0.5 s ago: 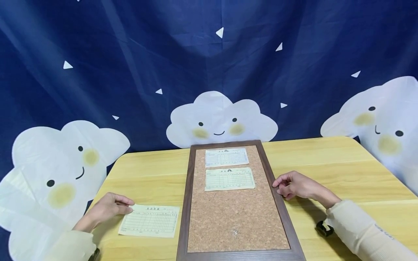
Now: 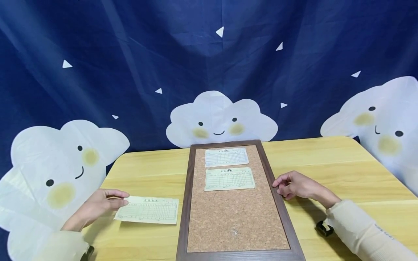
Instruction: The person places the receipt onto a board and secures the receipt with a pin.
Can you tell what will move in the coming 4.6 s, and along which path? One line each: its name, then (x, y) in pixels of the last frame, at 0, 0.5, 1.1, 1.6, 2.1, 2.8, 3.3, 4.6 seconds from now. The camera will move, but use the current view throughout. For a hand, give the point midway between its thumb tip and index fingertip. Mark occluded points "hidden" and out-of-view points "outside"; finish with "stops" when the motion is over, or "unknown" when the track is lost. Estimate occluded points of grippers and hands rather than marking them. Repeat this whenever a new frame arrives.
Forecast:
pale green paper receipt: (148, 210) (149, 200) (162, 198) (172, 197) (179, 197) (186, 195) (190, 194) (204, 193)
left hand: (125, 201) (127, 191) (138, 187) (148, 187) (155, 187) (161, 186) (164, 185) (177, 185)
right hand: (277, 192) (277, 192) (277, 192) (276, 189) (273, 189) (266, 187) (259, 188) (245, 191)

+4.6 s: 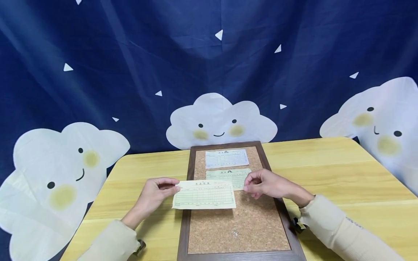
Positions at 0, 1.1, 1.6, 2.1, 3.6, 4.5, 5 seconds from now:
pale green paper receipt: (204, 194) (215, 192) (221, 191) (224, 191) (230, 195) (231, 199) (232, 201)
left hand: (177, 187) (187, 185) (193, 184) (196, 184) (204, 191) (205, 195) (206, 197)

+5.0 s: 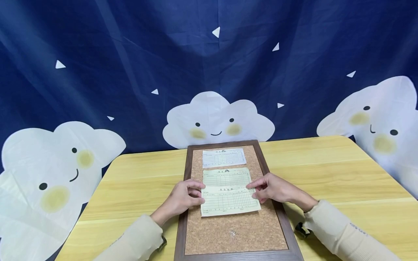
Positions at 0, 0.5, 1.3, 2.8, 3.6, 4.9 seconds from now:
left hand: (203, 197) (203, 199) (205, 202) (206, 207) stops
right hand: (248, 193) (248, 195) (249, 198) (250, 203) (252, 203) (263, 193)

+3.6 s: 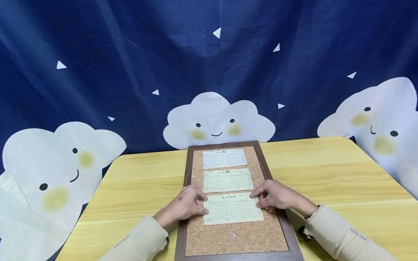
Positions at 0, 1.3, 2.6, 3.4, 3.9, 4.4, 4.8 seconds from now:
right hand: (252, 203) (264, 194) (284, 185) (289, 186) (289, 188) stops

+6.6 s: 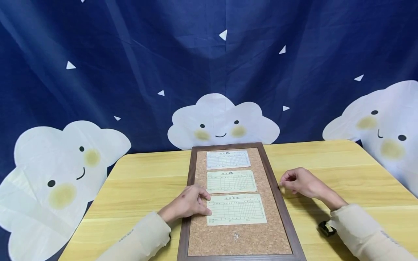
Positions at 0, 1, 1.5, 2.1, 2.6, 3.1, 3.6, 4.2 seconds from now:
small metal pin: (281, 184) (269, 181) (265, 182) (261, 180) (257, 179) (254, 178) (252, 177) (248, 180)
right hand: (281, 186) (268, 183) (263, 185) (260, 183) (256, 181) (255, 180) (254, 179) (248, 181)

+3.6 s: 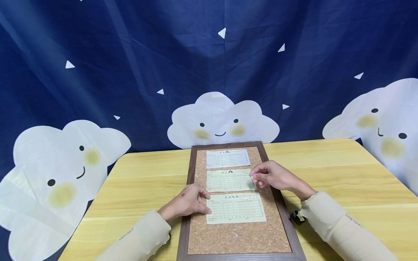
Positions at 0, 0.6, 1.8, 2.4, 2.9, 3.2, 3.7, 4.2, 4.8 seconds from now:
small metal pin: (251, 176) (247, 178) (238, 187) (232, 192) stops
right hand: (253, 178) (248, 180) (236, 189) (232, 192) (231, 195) stops

